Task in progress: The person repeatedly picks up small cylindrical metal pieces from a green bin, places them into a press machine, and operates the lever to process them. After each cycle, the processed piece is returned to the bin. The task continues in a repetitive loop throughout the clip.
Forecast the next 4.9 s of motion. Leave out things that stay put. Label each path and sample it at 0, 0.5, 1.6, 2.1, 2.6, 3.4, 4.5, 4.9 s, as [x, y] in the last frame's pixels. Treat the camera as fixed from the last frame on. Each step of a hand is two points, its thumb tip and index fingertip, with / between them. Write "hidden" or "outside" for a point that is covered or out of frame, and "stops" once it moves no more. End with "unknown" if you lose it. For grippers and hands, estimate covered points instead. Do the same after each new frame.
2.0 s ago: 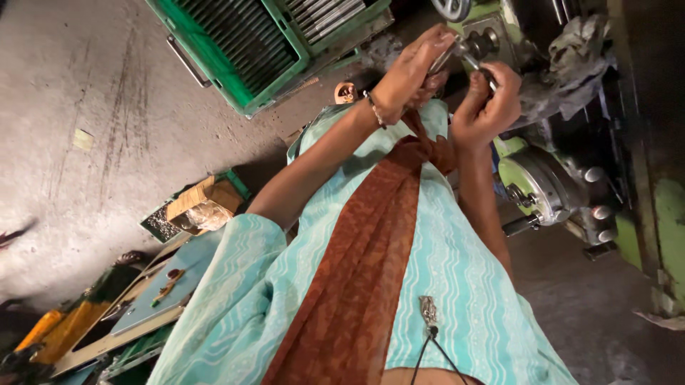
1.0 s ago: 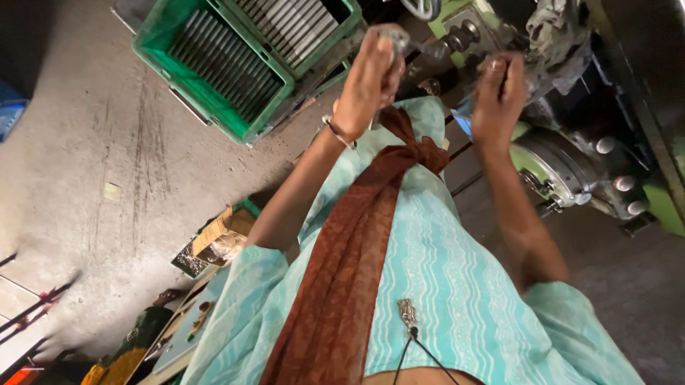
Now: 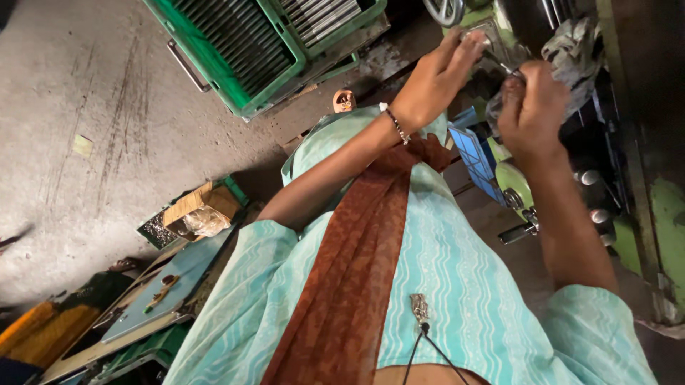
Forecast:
steel shaft: [462, 53] [462, 42] [517, 63] [535, 31] [550, 15] [569, 18] outside outside
small metal wrench: [505, 68] [536, 62] [564, 98] [584, 78] [596, 61] [602, 76] hidden hidden
metal lever with black knob: hidden hidden hidden hidden hidden outside [676, 120] [677, 119]
round metal clamp collar: [477, 38] [467, 23] [534, 52] [564, 23] [581, 5] [604, 11] hidden hidden
left hand: [485, 53]/[471, 36] [509, 57]/[468, 63] [553, 77]/[518, 92] [589, 58]/[514, 71] [606, 25]/[549, 58] [620, 39]/[551, 60] outside outside
right hand: [515, 79]/[519, 76] [529, 62]/[555, 65] [580, 105]/[558, 115] [602, 86]/[583, 84] [612, 69]/[590, 70] [619, 82]/[594, 83] [661, 148]/[671, 152] [660, 155]/[667, 151]

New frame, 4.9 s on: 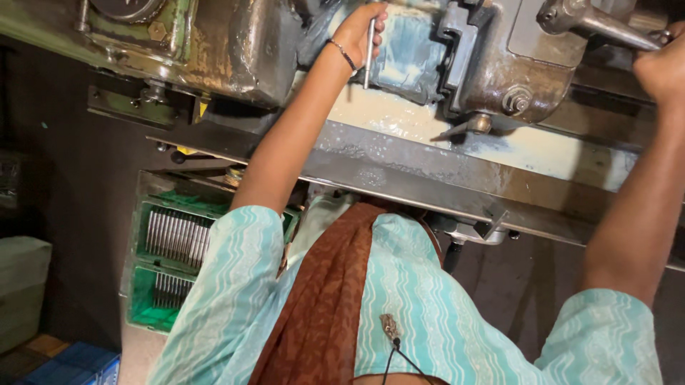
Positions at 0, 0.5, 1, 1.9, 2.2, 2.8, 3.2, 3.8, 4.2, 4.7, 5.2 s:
steel shaft: [369, 51] [366, 50] outside outside outside hidden hidden [363, 6] [363, 6] hidden hidden
steel shaft: hidden hidden outside outside outside outside outside [341, 62] [222, 152] [293, 226] [306, 240]
metal lever with black knob: [615, 30] [606, 38] [589, 40] [602, 53] [601, 54] [590, 40] [597, 43] [587, 47] [587, 47] hidden hidden
round metal clamp collar: hidden hidden hidden outside [348, 3] hidden hidden [307, 29] [218, 139] [293, 224] [343, 246]
left hand: [379, 3]/[377, 15] [371, 9]/[371, 17] outside outside outside unknown
right hand: [639, 61]/[642, 54] [642, 72]/[639, 61] [615, 71]/[635, 69] [625, 90]/[641, 91] [622, 92]/[637, 94] [609, 91]/[618, 88] [610, 86]/[633, 77] [456, 217]/[456, 208] [441, 177]/[436, 173] [332, 200]/[334, 213] [363, 229]/[365, 235]

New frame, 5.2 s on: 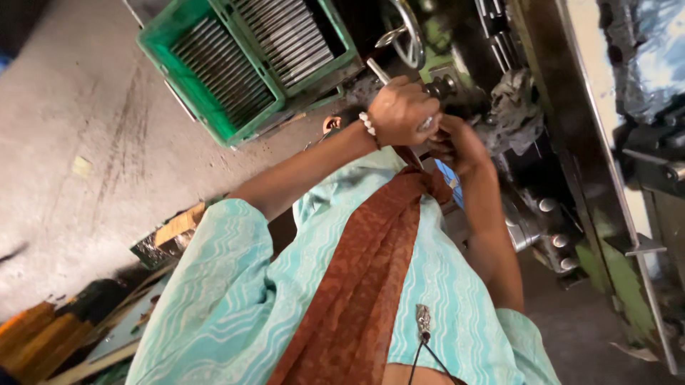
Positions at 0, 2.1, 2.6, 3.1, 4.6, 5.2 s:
steel shaft: hidden hidden hidden hidden [427, 135] [458, 113]
round metal clamp collar: [428, 123] hidden hidden hidden [467, 163] [488, 78]
right hand: [436, 123]/[434, 130] [476, 203]/[473, 199] [474, 201]/[475, 201] [449, 177]/[450, 176] [476, 153]/[469, 156] [533, 113]/[533, 107]

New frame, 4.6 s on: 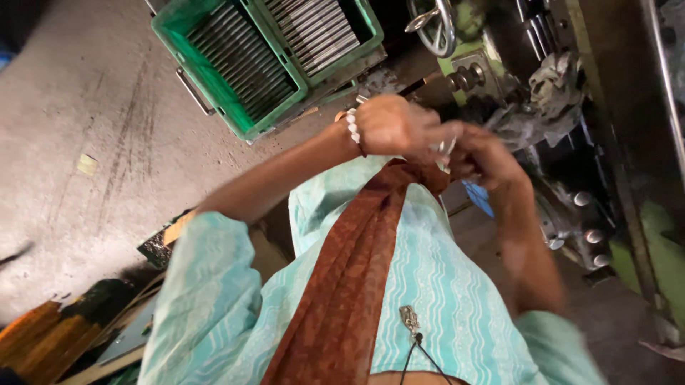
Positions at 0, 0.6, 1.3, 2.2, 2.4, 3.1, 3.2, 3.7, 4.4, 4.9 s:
steel shaft: [401, 120] [432, 95] [452, 105] [472, 98] [486, 92] [509, 70] [515, 64] [499, 65] [506, 60] [563, 66]
small metal wrench: hidden [494, 76] [499, 105] [544, 142] [538, 148] [569, 115] [569, 109] [535, 100] [541, 97] [611, 109]
round metal clamp collar: [445, 148] [462, 57] [479, 77] [484, 82] [503, 74] [526, 54] [529, 53] [511, 54] [519, 49] [580, 55]
left hand: [440, 162]/[462, 126] [450, 45]/[449, 80] [468, 69]/[477, 96] [519, 124]/[502, 95] [520, 127]/[482, 113] [541, 81]/[506, 90] [549, 79]/[512, 90] [519, 70]/[485, 89] [532, 66]/[488, 87] [595, 75]/[549, 95]
right hand: [457, 136]/[450, 140] [509, 93]/[510, 87] [506, 113]/[515, 108] [537, 135]/[562, 133] [544, 141]/[557, 155] [580, 113]/[579, 125] [573, 113]/[569, 126] [542, 107]/[526, 117] [540, 107]/[534, 114] [617, 120]/[606, 132]

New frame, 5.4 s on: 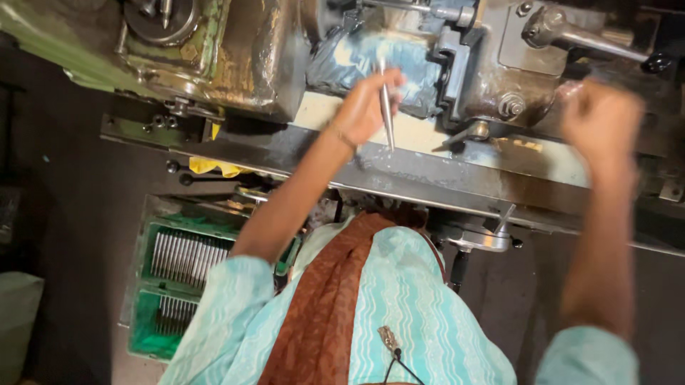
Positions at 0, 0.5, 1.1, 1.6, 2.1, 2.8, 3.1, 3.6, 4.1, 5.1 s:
steel shaft: [398, 4] [398, 4] [398, 4] outside [396, 6] [394, 4] [397, 5] [395, 5] [377, 51] [273, 198]
steel shaft: [386, 109] [395, 53] [403, 44] outside outside outside outside outside [418, 6] [418, 6]
metal lever with black knob: [601, 45] [610, 49] [612, 33] [590, 36] [607, 22] [608, 30] [603, 33] [590, 34] [614, 44] [614, 44]
round metal clamp collar: outside outside outside outside outside outside outside [358, 8] [347, 33] [263, 194]
round metal clamp collar: hidden hidden [367, 20] [363, 7] outside hidden hidden hidden [360, 9] hidden
left hand: [390, 73]/[392, 77] [387, 32]/[384, 40] [385, 24]/[384, 25] outside outside outside outside outside [364, 21]/[370, 19] [284, 180]/[276, 179]
right hand: [571, 97]/[579, 103] [624, 88]/[649, 85] [621, 81]/[635, 73] [602, 77]/[609, 73] [619, 67]/[624, 62] [624, 76]/[628, 62] [618, 75]/[627, 62] [600, 89]/[607, 84] [641, 136]/[660, 137] [379, 198]/[377, 192]

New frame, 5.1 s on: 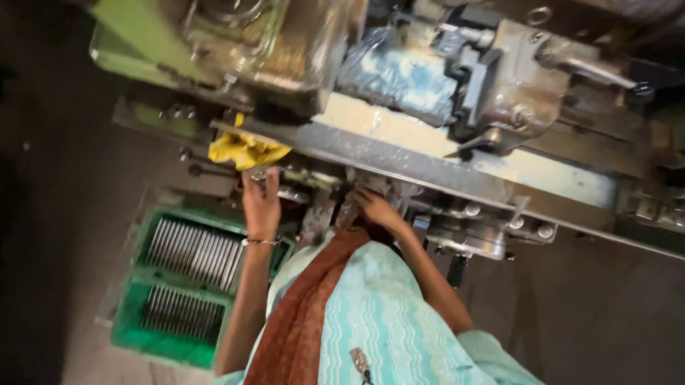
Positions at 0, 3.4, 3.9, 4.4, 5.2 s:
small metal wrench: hidden [442, 188] [432, 187] [371, 182] [346, 183]
round metal clamp collar: [258, 175] hidden hidden hidden [330, 179]
right hand: [360, 197]/[358, 192] [436, 188]/[436, 185] [422, 187]/[423, 186] [364, 185]/[365, 183] [351, 184]/[349, 178]

